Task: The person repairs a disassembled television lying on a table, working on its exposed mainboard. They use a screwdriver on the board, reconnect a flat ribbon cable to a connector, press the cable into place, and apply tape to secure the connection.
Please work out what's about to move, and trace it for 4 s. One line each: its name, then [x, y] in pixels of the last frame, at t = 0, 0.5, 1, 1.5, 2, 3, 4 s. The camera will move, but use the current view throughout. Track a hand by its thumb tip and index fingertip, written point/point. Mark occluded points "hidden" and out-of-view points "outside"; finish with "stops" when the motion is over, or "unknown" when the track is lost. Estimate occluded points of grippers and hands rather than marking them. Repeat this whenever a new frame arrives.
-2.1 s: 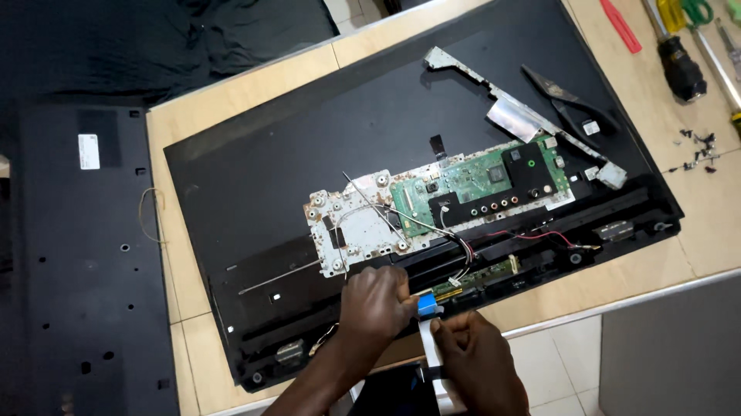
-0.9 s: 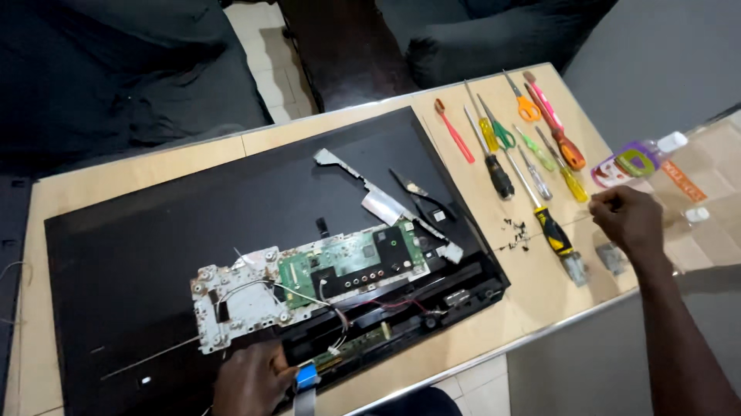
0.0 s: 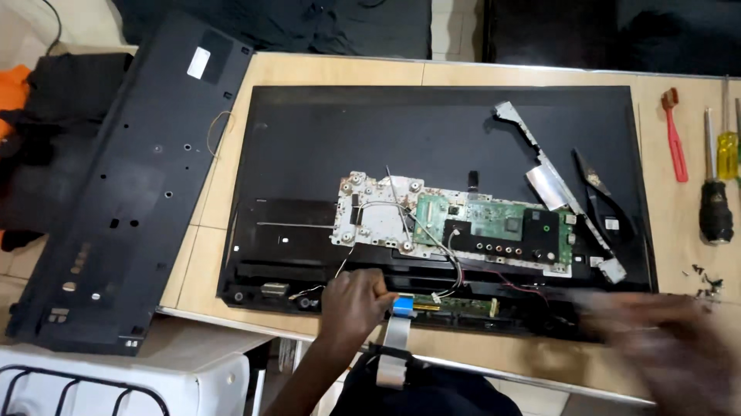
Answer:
white flat ribbon cable with blue ends: [395, 344] [396, 364] [393, 363] [391, 358] [399, 362] [389, 360] [393, 369]
small clear-handled screwdriver: [602, 300] [414, 331] [418, 331] [411, 326] [422, 327] [413, 327] [424, 331]
left hand: [398, 298]/[378, 306] [393, 301]/[377, 306] [392, 303]/[378, 306] [392, 302]/[378, 303] [392, 301]/[374, 306] [387, 305]/[372, 307] [377, 311]/[372, 309]
right hand: [539, 358]/[551, 363] [394, 321]/[405, 327] [394, 317]/[400, 322] [387, 314]/[395, 321] [398, 315]/[405, 320] [389, 314]/[398, 321] [397, 322]/[405, 324]

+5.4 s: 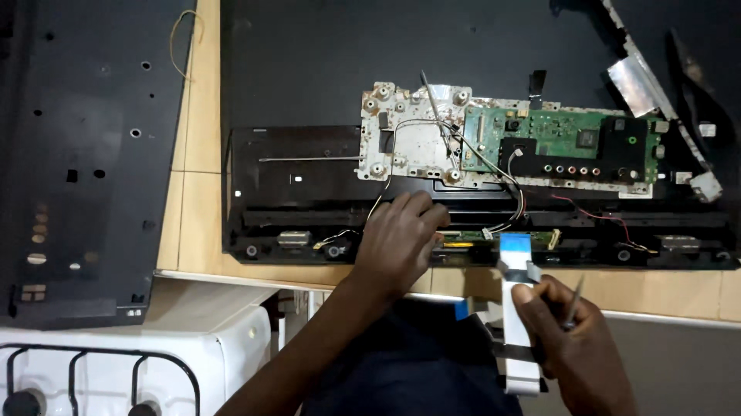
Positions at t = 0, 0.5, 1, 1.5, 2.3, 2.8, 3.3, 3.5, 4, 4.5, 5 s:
white flat ribbon cable with blue ends: [520, 341] [533, 366] [542, 324] [563, 358] [490, 304] [512, 301] [527, 290] [530, 295] [508, 291] [528, 270] [554, 266]
small clear-handled screwdriver: [573, 306] [651, 340] [643, 332] [590, 315] [506, 289] [514, 241] [489, 222] [487, 226] [509, 220] [572, 274] [645, 338]
left hand: [431, 237]/[442, 224] [433, 338]/[427, 306] [473, 292]/[468, 294] [480, 306]/[452, 328] [456, 255]/[452, 272] [439, 246]/[437, 249] [438, 250]/[429, 258] [437, 251]/[430, 260] [465, 265]/[463, 254] [471, 275]/[458, 265] [464, 272]/[456, 264]
right hand: [516, 287]/[537, 323] [620, 316]/[581, 313] [607, 306]/[579, 331] [619, 401]/[607, 376] [491, 306]/[478, 272] [491, 271]/[477, 262] [478, 251]/[462, 254] [478, 254]/[466, 258] [492, 247]/[484, 246] [522, 322]/[527, 297] [585, 321]/[566, 292]

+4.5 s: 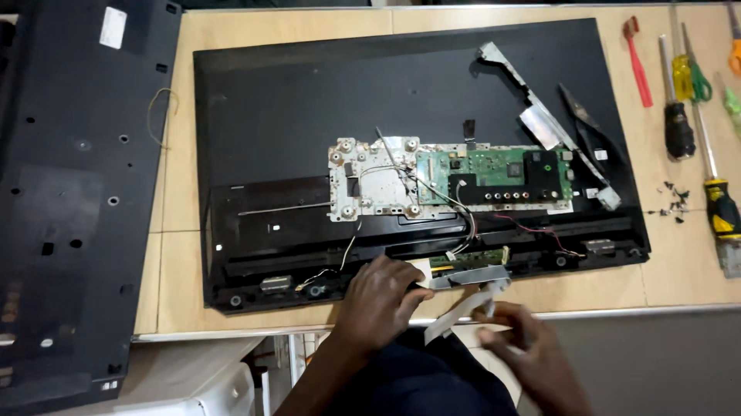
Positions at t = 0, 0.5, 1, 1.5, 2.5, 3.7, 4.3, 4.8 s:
white flat ribbon cable with blue ends: [480, 283] [499, 276] [500, 245] [513, 284] [398, 239] [430, 233] [409, 219] [393, 239]
small clear-handled screwdriver: [513, 280] [577, 326] [581, 285] [607, 284] [484, 243] [575, 180] [512, 170] [520, 186]
left hand: [433, 293]/[422, 287] [428, 292]/[421, 286] [428, 294]/[418, 285] [452, 311]/[441, 256] [406, 227]/[396, 213] [416, 314]/[428, 268] [412, 237]/[417, 242] [396, 220]/[392, 216]
right hand: [483, 330]/[485, 308] [529, 319]/[513, 298] [595, 227]/[544, 261] [551, 324]/[551, 296] [445, 263]/[437, 250] [508, 193]/[511, 184] [465, 179]/[462, 163] [471, 194]/[466, 180]

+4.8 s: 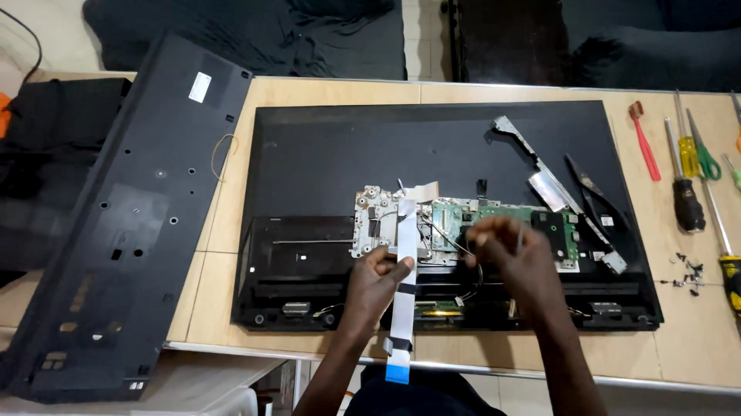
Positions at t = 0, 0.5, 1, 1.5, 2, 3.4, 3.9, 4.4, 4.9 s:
white flat ribbon cable with blue ends: [405, 277] [406, 276] [407, 265] [390, 258] [396, 240] [389, 244] [433, 270] stops
small clear-handled screwdriver: [520, 239] [487, 270] [486, 175] [472, 201] [481, 251] [492, 278] [483, 246] [481, 246] [477, 245]
left hand: [410, 260]/[406, 257] [411, 259]/[386, 240] [411, 270]/[407, 250] [401, 278]/[381, 233] [394, 217]/[387, 211] [371, 242]/[361, 236] [424, 294]/[415, 284] [429, 295]/[422, 291] [431, 299]/[421, 296]
right hand: [476, 242]/[473, 230] [455, 277]/[451, 275] [447, 197]/[448, 181] [445, 220]/[430, 219] [442, 267]/[442, 275] [457, 273]/[450, 270] [445, 249]/[451, 270] [442, 250]/[466, 262] [439, 252]/[452, 255]

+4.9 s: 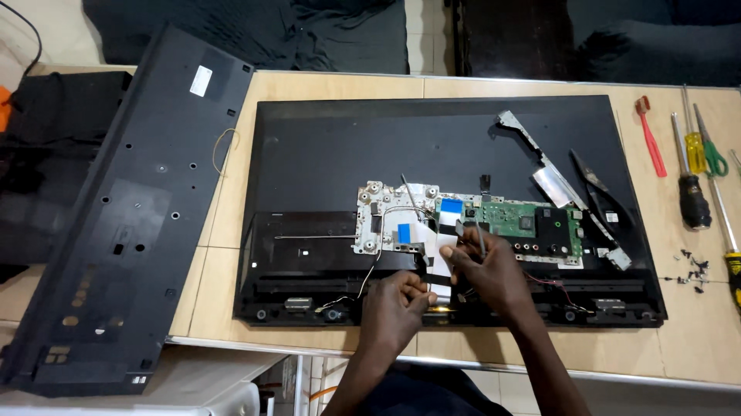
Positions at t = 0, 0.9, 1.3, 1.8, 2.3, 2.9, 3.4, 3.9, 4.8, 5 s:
white flat ribbon cable with blue ends: [439, 266] [444, 268] [454, 278] [441, 266] [455, 257] [430, 228] [435, 225] [431, 226] [400, 261] [403, 260]
small clear-handled screwdriver: [482, 243] [494, 243] [531, 266] [492, 276] [509, 263] [654, 361] hidden hidden [639, 157] [637, 158]
left hand: [435, 297]/[425, 294] [428, 283]/[428, 287] [427, 274]/[429, 280] [420, 276]/[423, 274] [426, 278]/[438, 260] [440, 270]/[433, 279] [437, 269]/[433, 271] [435, 268]/[431, 268] [412, 318]/[405, 314] [416, 320]/[411, 315]
right hand: [444, 250]/[456, 253] [453, 247]/[468, 256] [480, 273]/[479, 271] [446, 292]/[456, 286] [458, 279]/[466, 266] [546, 297]/[531, 274] unknown

